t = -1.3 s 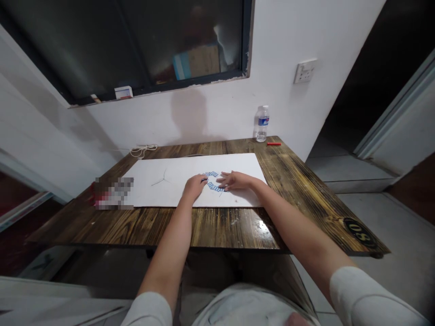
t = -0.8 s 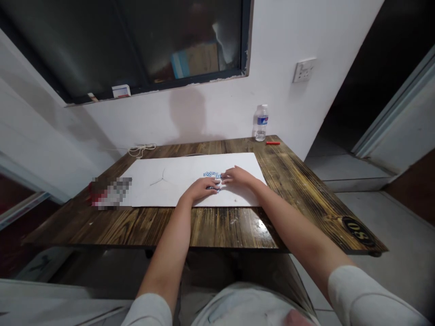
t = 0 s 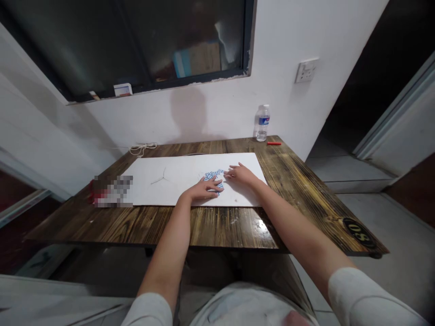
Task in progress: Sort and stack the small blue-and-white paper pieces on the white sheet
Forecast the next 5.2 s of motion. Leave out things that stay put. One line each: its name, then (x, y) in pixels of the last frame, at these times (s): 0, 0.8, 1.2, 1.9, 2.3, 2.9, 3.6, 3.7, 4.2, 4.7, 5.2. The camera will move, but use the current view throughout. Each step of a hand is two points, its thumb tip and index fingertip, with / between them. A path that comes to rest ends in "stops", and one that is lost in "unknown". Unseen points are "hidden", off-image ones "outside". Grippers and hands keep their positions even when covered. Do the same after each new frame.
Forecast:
left hand: (219, 195)/(224, 191) (214, 183)/(214, 178) (214, 181)/(209, 173) (209, 179)/(208, 175) (223, 191)/(226, 183) (223, 190)/(225, 184) (226, 190)/(230, 182) (227, 192)/(231, 185) (209, 179)/(208, 176) (216, 184)/(217, 178) (213, 178)/(210, 184)
right hand: (227, 177)/(224, 178) (225, 175)/(231, 180) (221, 189)/(217, 176) (232, 182)/(229, 167) (226, 180)/(227, 166) (228, 175)/(229, 164) (234, 167)/(232, 164) (234, 166)/(231, 164) (225, 177)/(221, 175) (219, 185)/(216, 175) (219, 184)/(216, 178)

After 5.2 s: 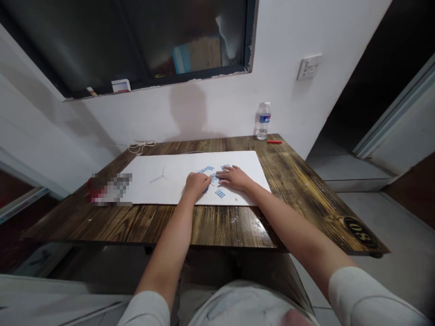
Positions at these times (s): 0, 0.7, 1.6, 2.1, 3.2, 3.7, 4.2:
left hand: (213, 176)/(209, 183) (213, 182)/(219, 180) (215, 183)/(211, 173) (212, 179)/(213, 176) (222, 186)/(226, 181) stops
right hand: (219, 183)/(215, 177) (220, 177)/(216, 177) (223, 177)/(222, 166) (221, 178)/(218, 172) (238, 168)/(232, 166) (236, 168)/(232, 168) (239, 164)/(237, 164)

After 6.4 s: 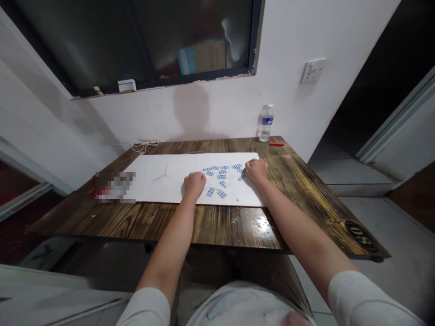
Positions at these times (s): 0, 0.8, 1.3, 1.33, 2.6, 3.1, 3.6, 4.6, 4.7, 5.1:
left hand: (203, 175)/(204, 179) (198, 177)/(201, 175) (199, 177)/(205, 177) (199, 177)/(204, 176) (204, 179)/(201, 176) (206, 180)/(202, 176) (201, 179)/(206, 179) (201, 170)/(204, 168) stops
right hand: (247, 163)/(245, 170) (240, 166)/(238, 168) (239, 167)/(236, 168) (239, 166)/(236, 167) (229, 177)/(228, 173) (230, 188)/(226, 174) (228, 179)/(226, 176) (218, 192)/(214, 184) (214, 193)/(212, 184) (210, 195)/(211, 188)

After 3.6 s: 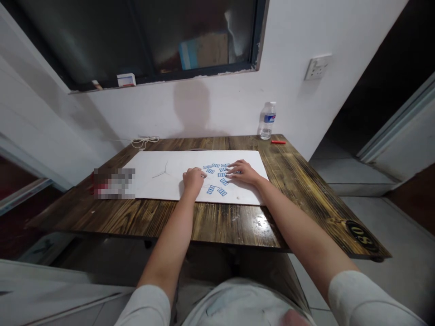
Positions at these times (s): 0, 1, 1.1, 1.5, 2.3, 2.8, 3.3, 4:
blue-and-white paper piece: (210, 189) (210, 189) (210, 189) (210, 189) (215, 168) (215, 166) (206, 162) (206, 162)
left hand: (201, 176)/(206, 177) (201, 167)/(204, 166) (201, 167)/(203, 166) (201, 167)/(204, 166) (217, 171)/(217, 175) (217, 171)/(216, 171) (208, 163)/(207, 166) (207, 164)/(207, 165)
right hand: (228, 177)/(226, 174) (218, 190)/(214, 181) (214, 190)/(212, 182) (210, 193)/(211, 186) (218, 165)/(218, 166) (217, 166)/(215, 165) (221, 193)/(215, 185) (220, 194)/(218, 192)

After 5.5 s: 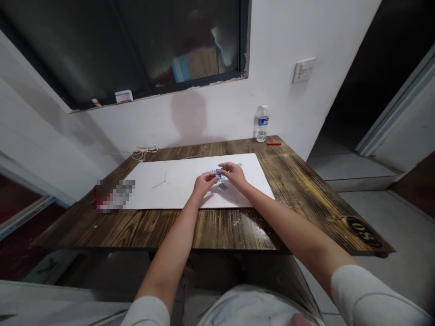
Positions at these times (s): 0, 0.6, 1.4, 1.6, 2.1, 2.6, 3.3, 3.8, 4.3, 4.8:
blue-and-white paper piece: (222, 187) (222, 187) (223, 185) (223, 185) (223, 183) (218, 173) (219, 176) hidden hidden hidden
right hand: (217, 171)/(218, 167) (218, 170)/(218, 171) (224, 186)/(221, 181) (224, 187)/(220, 183) (222, 183)/(222, 181) (218, 175)/(221, 169) (218, 175)/(220, 174) (218, 173)/(220, 173) (217, 174)/(219, 174) (222, 179)/(221, 178)

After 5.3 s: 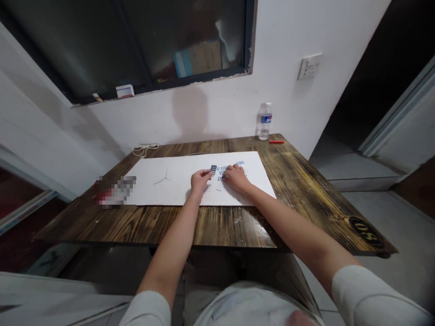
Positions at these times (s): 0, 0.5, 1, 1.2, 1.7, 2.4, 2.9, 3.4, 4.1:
right hand: (224, 179)/(223, 177) (225, 178)/(225, 179) (225, 178)/(225, 178) (225, 176)/(225, 177) (226, 172)/(222, 170) (221, 171)/(219, 170) (219, 169)/(222, 170) stops

